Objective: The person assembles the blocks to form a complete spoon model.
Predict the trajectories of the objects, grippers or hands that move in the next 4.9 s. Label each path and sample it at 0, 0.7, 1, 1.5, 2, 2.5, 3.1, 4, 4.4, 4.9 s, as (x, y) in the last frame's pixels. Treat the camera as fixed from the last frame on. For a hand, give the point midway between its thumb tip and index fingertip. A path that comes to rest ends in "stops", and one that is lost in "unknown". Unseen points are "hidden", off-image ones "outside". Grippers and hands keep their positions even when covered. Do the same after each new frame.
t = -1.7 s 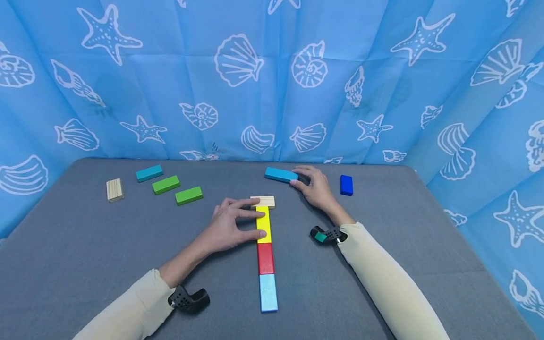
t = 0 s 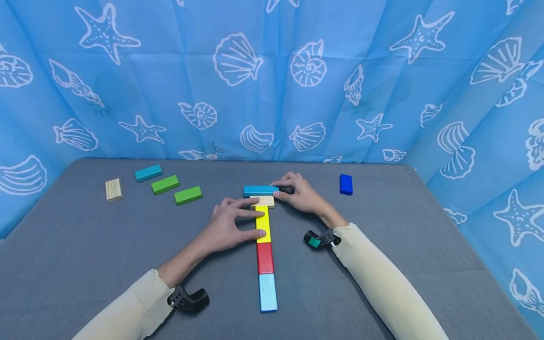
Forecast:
dark blue block: (346, 184) (346, 184) (346, 184) (346, 184) (346, 184) (346, 184) (347, 184) (341, 182) (326, 176) (302, 176)
right hand: (278, 190) (280, 190) (280, 186) (292, 176) (321, 168) (342, 173) (347, 182) (346, 180) (332, 176) (307, 176)

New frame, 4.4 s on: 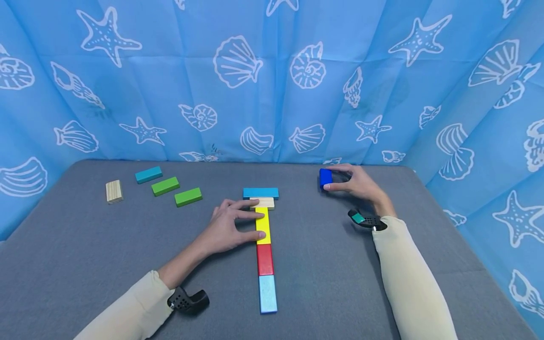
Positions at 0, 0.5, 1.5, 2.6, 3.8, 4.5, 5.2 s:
dark blue block: (326, 178) (302, 178) (276, 178) stops
left hand: (269, 227) (269, 226) (269, 226) (269, 226) (269, 225) (268, 222) (241, 193)
right hand: (331, 178) (306, 178) (281, 178) (283, 179) (281, 185) stops

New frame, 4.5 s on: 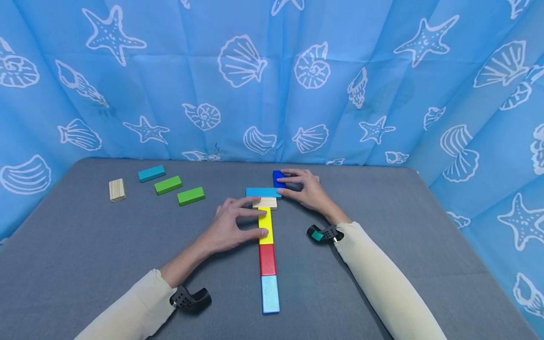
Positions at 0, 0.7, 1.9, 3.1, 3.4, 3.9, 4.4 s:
natural wood block: (116, 190) (116, 190) (116, 190) (116, 189) (117, 189) (118, 181) (132, 174)
left hand: (271, 222) (244, 193) (145, 170) (118, 187) (118, 188) (122, 181) (139, 174)

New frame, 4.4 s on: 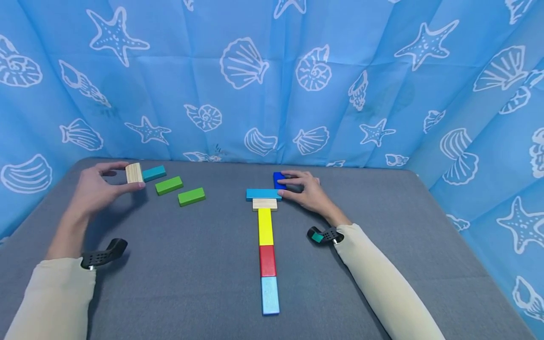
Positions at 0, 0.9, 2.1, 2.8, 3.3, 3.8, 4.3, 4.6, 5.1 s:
natural wood block: (133, 174) (177, 174) (243, 177) stops
left hand: (140, 174) (185, 174) (249, 177) (252, 178) (251, 178) (235, 175) (204, 184) (197, 188) (195, 194)

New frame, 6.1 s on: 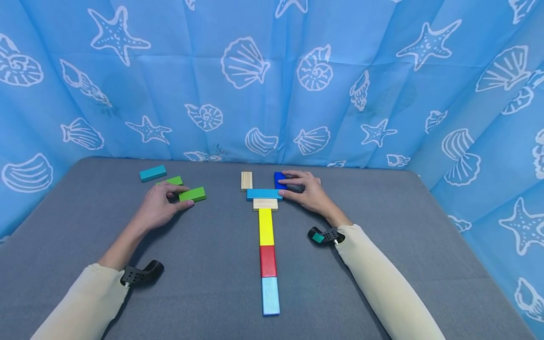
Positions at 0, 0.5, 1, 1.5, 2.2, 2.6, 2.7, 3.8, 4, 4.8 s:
green block: (192, 195) (203, 193) (228, 188) (257, 182) (266, 182) stops
left hand: (195, 196) (207, 194) (232, 189) (260, 183) (271, 182) (269, 182) (269, 182) (269, 184) (268, 183) (219, 178)

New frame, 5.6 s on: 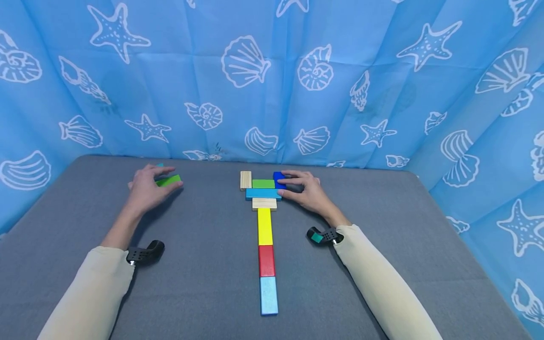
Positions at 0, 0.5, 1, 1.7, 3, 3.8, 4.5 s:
green block: (168, 181) (168, 182) (172, 183) (179, 178) (244, 168) (264, 171) (264, 174)
left hand: (182, 176) (178, 180) (180, 182) (186, 179) (251, 169) (271, 170) (270, 173)

